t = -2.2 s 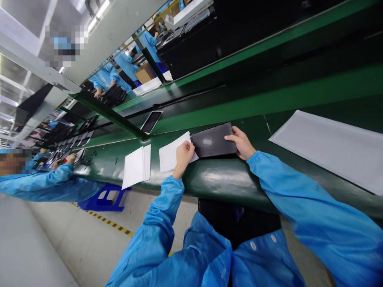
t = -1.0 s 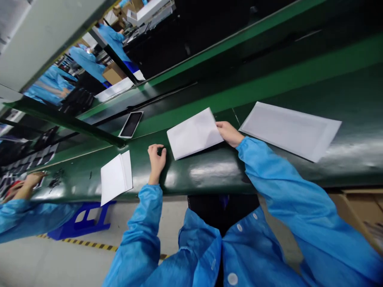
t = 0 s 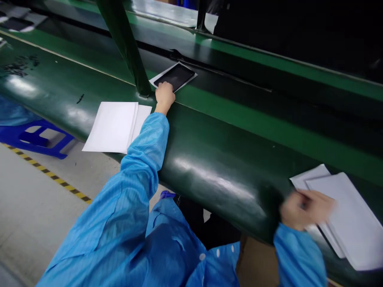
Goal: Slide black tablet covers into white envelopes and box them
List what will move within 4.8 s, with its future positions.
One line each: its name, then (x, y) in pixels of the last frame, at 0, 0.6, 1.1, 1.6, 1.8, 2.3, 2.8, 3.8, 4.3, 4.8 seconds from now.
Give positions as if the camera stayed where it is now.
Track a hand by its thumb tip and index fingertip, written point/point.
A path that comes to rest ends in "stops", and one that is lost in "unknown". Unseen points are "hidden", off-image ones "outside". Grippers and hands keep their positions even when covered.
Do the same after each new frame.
black tablet cover: (175, 77) (180, 76) (199, 71) (245, 145) (256, 142) (264, 144) (270, 154) (272, 157) (262, 156) (260, 152)
white envelope: (175, 80) (175, 80) (175, 80) (175, 80) (175, 80) (187, 114) (180, 111) (189, 127) (192, 138) (194, 136)
left hand: (172, 94)/(173, 90) (177, 95)/(178, 91) (189, 84)/(190, 85) (246, 167)/(248, 166) (210, 127)/(210, 125) (173, 108)/(175, 100) (167, 127)/(172, 118) (186, 145)/(185, 148) (195, 146)/(187, 149) (201, 139)/(192, 146)

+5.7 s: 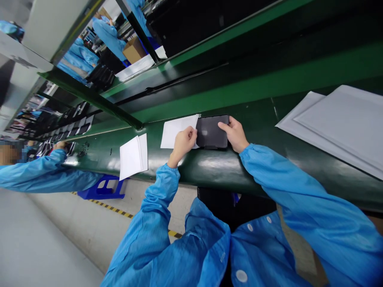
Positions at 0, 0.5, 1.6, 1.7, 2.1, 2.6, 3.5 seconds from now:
white envelope: (348, 122) (348, 122) (348, 122) (348, 122) (348, 122) (348, 122) outside
white envelope: (179, 132) (190, 130) (208, 137) (203, 138) (271, 135) outside outside
white envelope: (323, 132) (323, 132) (323, 132) (323, 132) (323, 132) (323, 132) outside
left hand: (195, 131)/(192, 138) (208, 125)/(202, 134) (185, 142)/(175, 131) (184, 140)/(174, 128) (234, 130)/(222, 114) (315, 117)/(318, 96) unknown
right hand: (214, 123)/(218, 121) (208, 130)/(210, 128) (222, 121)/(217, 121) (226, 119)/(217, 120) (318, 136)/(310, 125) outside outside

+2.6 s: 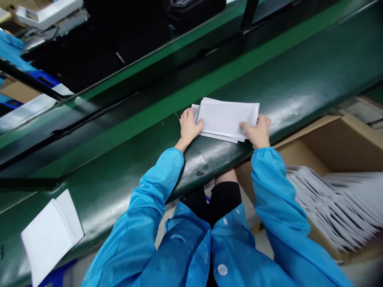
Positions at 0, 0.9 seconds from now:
white envelope: (224, 134) (266, 137)
white envelope: (228, 118) (226, 128)
white envelope: (217, 136) (233, 119)
right hand: (240, 124)/(250, 116) (247, 139)/(258, 125)

